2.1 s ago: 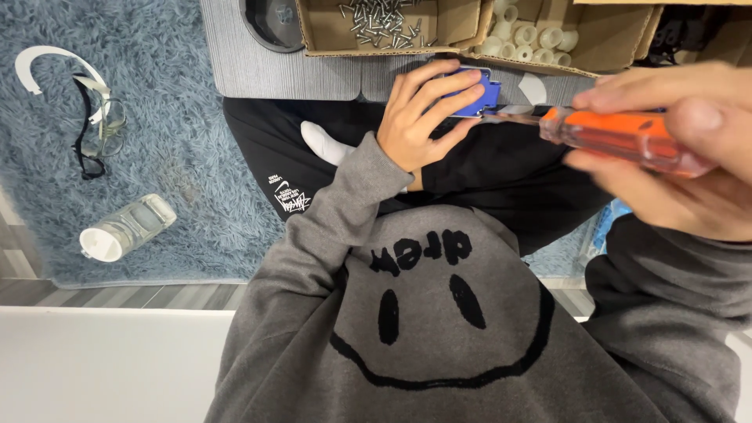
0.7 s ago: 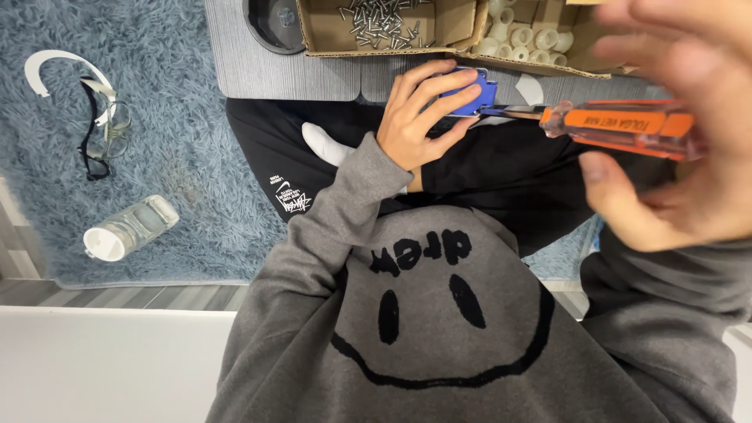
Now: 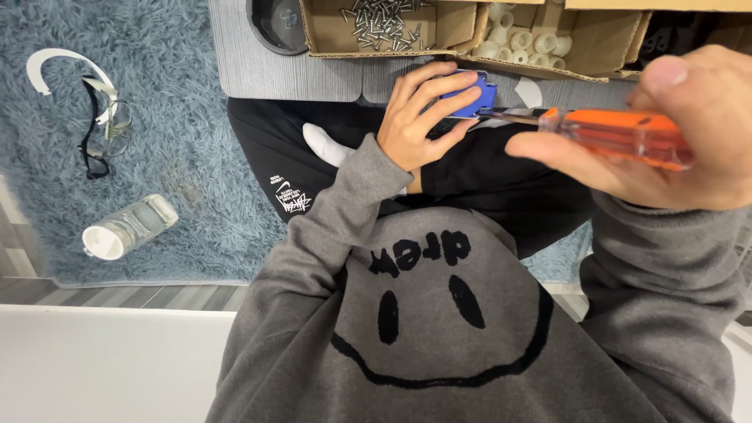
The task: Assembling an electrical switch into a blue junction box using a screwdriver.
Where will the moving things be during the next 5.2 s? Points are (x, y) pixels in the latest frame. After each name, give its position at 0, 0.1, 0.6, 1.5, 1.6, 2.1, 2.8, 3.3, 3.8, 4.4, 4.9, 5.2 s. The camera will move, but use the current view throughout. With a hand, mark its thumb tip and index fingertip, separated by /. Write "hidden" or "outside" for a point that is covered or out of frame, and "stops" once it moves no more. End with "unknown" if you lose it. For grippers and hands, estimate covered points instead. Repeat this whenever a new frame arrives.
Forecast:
orange-handled screwdriver: (590, 129) (587, 126) (580, 126) (585, 137) (577, 135) (574, 142) (562, 142) (558, 143) (580, 141) (651, 143) (522, 55) (513, 41)
right hand: (512, 141)/(668, 69) (525, 149)/(656, 63) (542, 141)/(618, 83) (560, 158)/(614, 84) (539, 152)/(614, 70) (506, 184)/(598, 85) (523, 137)/(581, 103) (533, 145)/(581, 111) (558, 154)/(618, 114) (699, 196)/(660, 140) (521, 78)/(570, 61) (513, 65)/(559, 48)

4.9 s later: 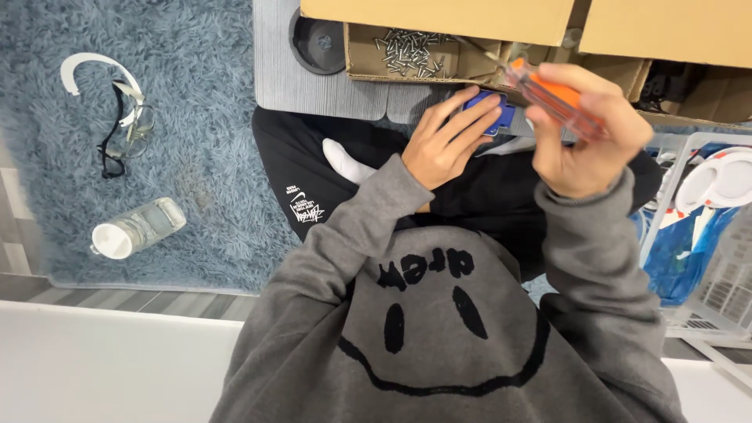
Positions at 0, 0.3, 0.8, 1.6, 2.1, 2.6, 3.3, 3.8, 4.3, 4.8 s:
orange-handled screwdriver: (541, 87) (532, 75) (603, 131) (615, 157) (627, 173) (492, 181) (471, 109) (517, 111) stops
small silver screw: hidden hidden (448, 56) (436, 123) (449, 148) hidden hidden hidden hidden hidden
left hand: (492, 133)/(499, 109) (491, 142)/(498, 117) (436, 123)/(430, 98) (437, 131)/(441, 115) (445, 148)/(448, 142) (481, 189)/(492, 155) (478, 123)/(472, 90) (545, 152)/(546, 85) (514, 134)/(550, 76) (533, 149)/(559, 68)
right hand: (538, 107)/(584, 94) (531, 96)/(574, 83) (628, 150)/(680, 148) (671, 167)/(701, 159) (672, 189)/(722, 165) (488, 194)/(534, 129) (475, 129)/(498, 109) (491, 128)/(496, 109) (478, 127)/(495, 111) (475, 131)/(495, 112)

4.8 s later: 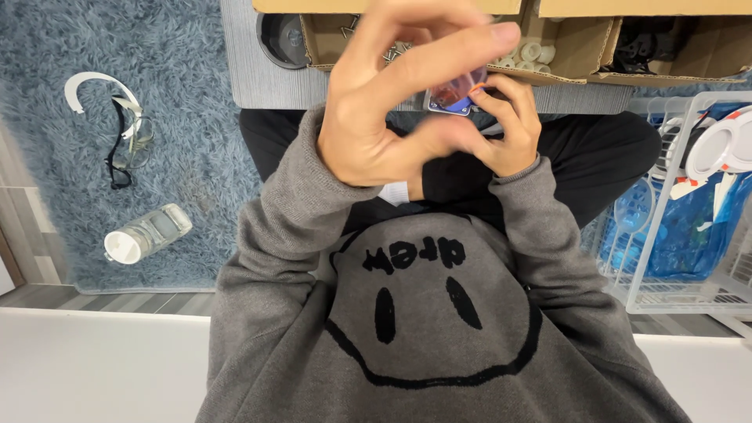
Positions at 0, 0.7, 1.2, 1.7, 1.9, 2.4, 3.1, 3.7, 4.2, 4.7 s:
orange-handled screwdriver: (456, 86) (457, 93) (468, 99) (467, 103) (463, 110) (466, 105) (470, 123) (469, 89) (480, 108) (473, 122)
left hand: (479, 121)/(492, 32) (468, 102)/(495, 36) (477, 107)/(503, 45) (478, 103)/(505, 51) (482, 128)/(507, 64) (476, 111)/(500, 47) (479, 142)/(495, 78) (483, 108)/(502, 41) (475, 115)/(505, 66) (450, 118)/(497, 79)
right hand: (457, 112)/(474, 91) (466, 108)/(475, 98) (469, 107)/(481, 107) (472, 107)/(480, 107) (462, 110)/(480, 111) (465, 112)/(477, 105) (452, 125)/(474, 98) (451, 112)/(474, 90) (451, 118)/(476, 100) (448, 116)/(476, 99)

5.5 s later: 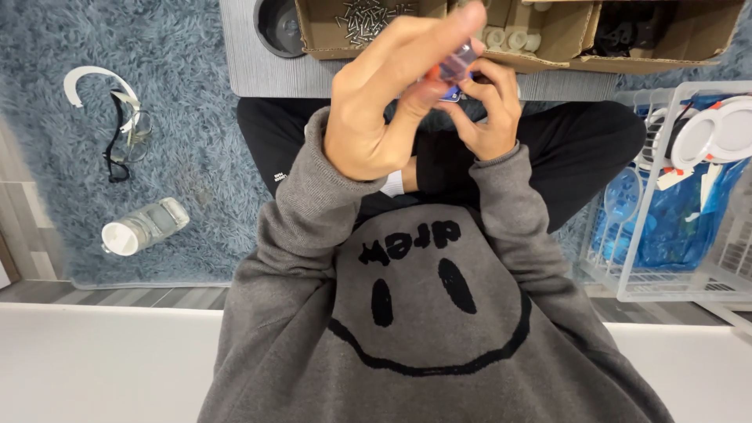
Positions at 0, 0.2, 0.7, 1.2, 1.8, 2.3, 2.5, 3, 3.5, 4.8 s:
orange-handled screwdriver: (448, 68) (448, 75) (439, 76) (442, 62) (305, 31) (343, 18) (346, 23) (303, 109) (312, 115) (305, 64)
junction box with blue cover: (448, 90) (444, 86) (445, 84) (447, 80) (440, 82) (441, 81) stops
small silver screw: hidden hidden hidden hidden hidden hidden hidden (422, 23) (471, 111) (398, 70)
left hand: (438, 77)/(462, 20) (469, 90)/(472, 25) (452, 109)/(461, 33) (452, 82)/(458, 20) (340, 49)/(242, 13) (366, 24)/(323, 13) (366, 31)/(326, 23) (327, 123)/(219, 141) (308, 125)/(205, 99) (339, 77)/(224, 30)
right hand: (440, 96)/(462, 82) (456, 93)/(463, 84) (438, 98)/(459, 80) (443, 96)/(458, 80) (436, 104)/(456, 85) (437, 102)/(457, 85) (436, 102)/(457, 85) (445, 106)/(463, 85) (459, 116)/(464, 106) (420, 100)/(424, 97)

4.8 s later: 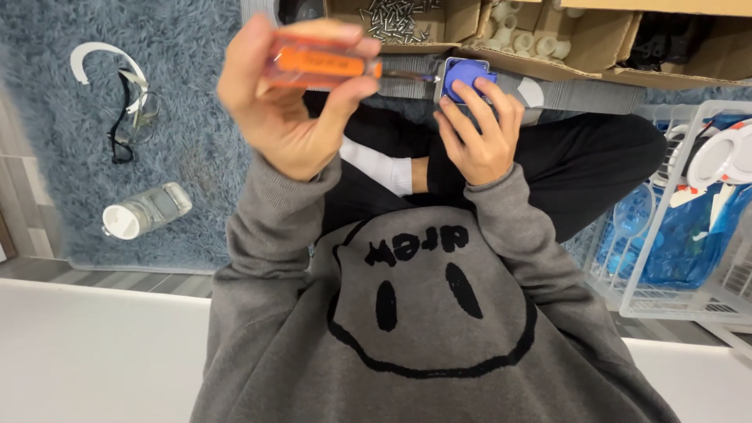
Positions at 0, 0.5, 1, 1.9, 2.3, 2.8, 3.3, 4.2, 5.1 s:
orange-handled screwdriver: (338, 66) (452, 20) (474, 17) (529, 12) (548, 13) (546, 15) (527, 9) (532, 16) (506, 32)
left hand: (369, 80)/(263, 28) (478, 55)/outside unknown
right hand: (440, 104)/(445, 101) (446, 104)/(446, 107) (445, 105)/(444, 105) (451, 110)/(445, 106) stops

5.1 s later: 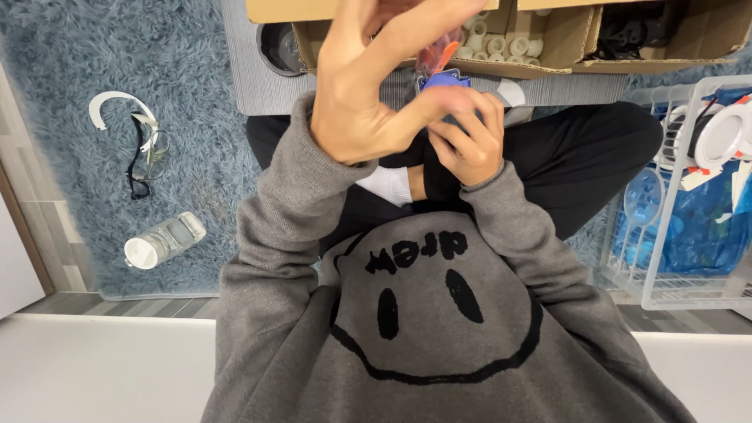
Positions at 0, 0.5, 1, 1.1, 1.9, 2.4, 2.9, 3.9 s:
orange-handled screwdriver: (438, 53) (443, 46) (445, 37) (449, 40) (374, 108) (413, 180) (397, 127) (415, 152)
junction box with blue cover: (443, 86) (451, 95) (444, 92) (445, 92) (449, 84) (442, 93) (451, 99) (448, 111)
small silver screw: hidden hidden hidden hidden hidden (431, 113) (442, 119) (429, 130)
small silver screw: hidden hidden hidden hidden hidden (425, 82) (433, 91) (431, 99)
left hand: (456, 64)/(464, 4) (458, 60)/(459, 4) (436, 38)/(460, 2) (436, 51)/(468, 7) (394, 88)/(387, 63) (422, 189)/(441, 181) (432, 165)/(437, 159) (445, 134)/(428, 97)
right hand: (433, 117)/(429, 118) (430, 117)/(431, 120) (432, 115)/(428, 118) (433, 116)/(431, 120) (436, 117)/(432, 121) (436, 120)/(461, 94) (437, 116)/(462, 95) (449, 140)/(483, 89)

